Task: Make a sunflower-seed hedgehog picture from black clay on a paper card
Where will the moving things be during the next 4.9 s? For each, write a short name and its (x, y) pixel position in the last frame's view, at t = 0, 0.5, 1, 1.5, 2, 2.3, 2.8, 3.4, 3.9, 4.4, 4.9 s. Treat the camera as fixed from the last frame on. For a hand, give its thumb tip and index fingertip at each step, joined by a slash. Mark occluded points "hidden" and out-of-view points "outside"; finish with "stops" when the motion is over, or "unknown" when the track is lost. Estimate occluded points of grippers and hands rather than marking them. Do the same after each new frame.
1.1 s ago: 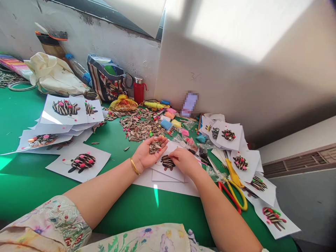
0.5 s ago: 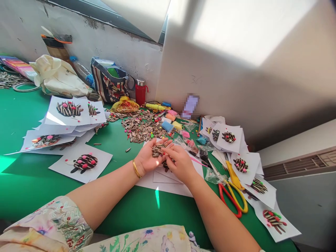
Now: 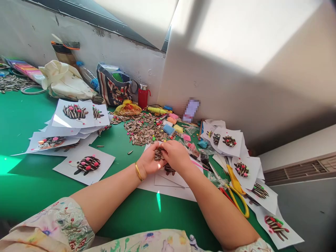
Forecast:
single sunflower seed: hidden (175, 152) (174, 159) (172, 160) (172, 159) (171, 159) (173, 162) (174, 161) (174, 160) (173, 161) (172, 161)
right hand: (164, 150)/(160, 149) (178, 153)/(176, 153) (178, 160)/(174, 161) (176, 160)/(172, 162) (175, 160)/(171, 164) (175, 160)/(171, 161) (176, 163)/(174, 164) (176, 161)/(175, 163) (177, 162)/(176, 163) (177, 162)/(173, 163) (176, 163)/(171, 166)

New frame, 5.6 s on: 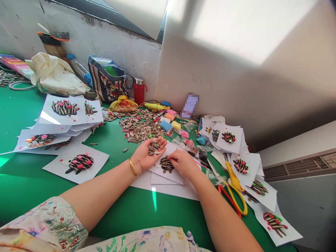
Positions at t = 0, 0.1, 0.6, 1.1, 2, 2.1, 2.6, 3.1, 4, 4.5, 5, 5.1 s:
right hand: (172, 160)/(168, 164) (172, 160)/(167, 164) (172, 160)/(167, 162) (172, 159)/(167, 162) (170, 153)/(168, 154) (171, 153)/(168, 155) (170, 152)/(167, 153) (169, 152)/(168, 154) (174, 155)/(170, 155) (171, 159)/(167, 161) stops

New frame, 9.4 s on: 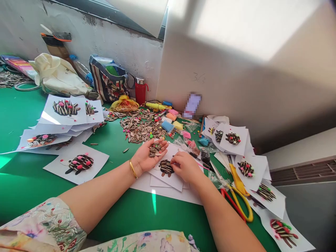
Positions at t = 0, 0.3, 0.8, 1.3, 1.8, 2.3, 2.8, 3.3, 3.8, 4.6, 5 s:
single sunflower seed: (170, 164) (170, 163) (169, 161) (173, 156) (170, 160) stops
right hand: (174, 165)/(171, 166) (174, 164)/(171, 164) (172, 161)/(169, 163) (177, 158)/(174, 158) (175, 162)/(170, 161) (173, 163)/(169, 165) (171, 163)/(166, 165) (173, 163)/(168, 163) (171, 163)/(166, 165) (172, 162)/(169, 162) (171, 161)/(168, 162)

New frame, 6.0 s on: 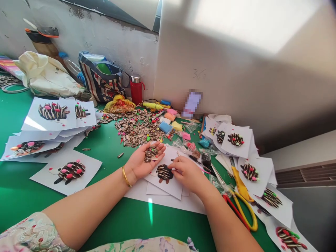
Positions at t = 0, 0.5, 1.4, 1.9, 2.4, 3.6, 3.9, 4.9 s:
right hand: (175, 171)/(167, 170) (173, 171)/(163, 172) (169, 171)/(162, 173) (168, 171)/(163, 176) (171, 170)/(163, 170) (171, 168)/(169, 171) (171, 168)/(169, 171) (170, 170)/(165, 173)

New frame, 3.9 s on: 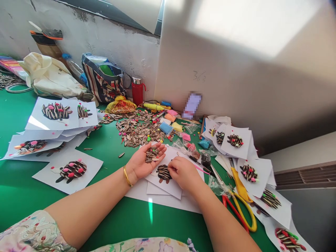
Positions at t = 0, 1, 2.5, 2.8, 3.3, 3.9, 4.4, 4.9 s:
right hand: (171, 168)/(169, 171) (170, 170)/(165, 173) (172, 164)/(169, 163) (172, 165)/(167, 165) (173, 166)/(168, 165) (172, 168)/(166, 168) stops

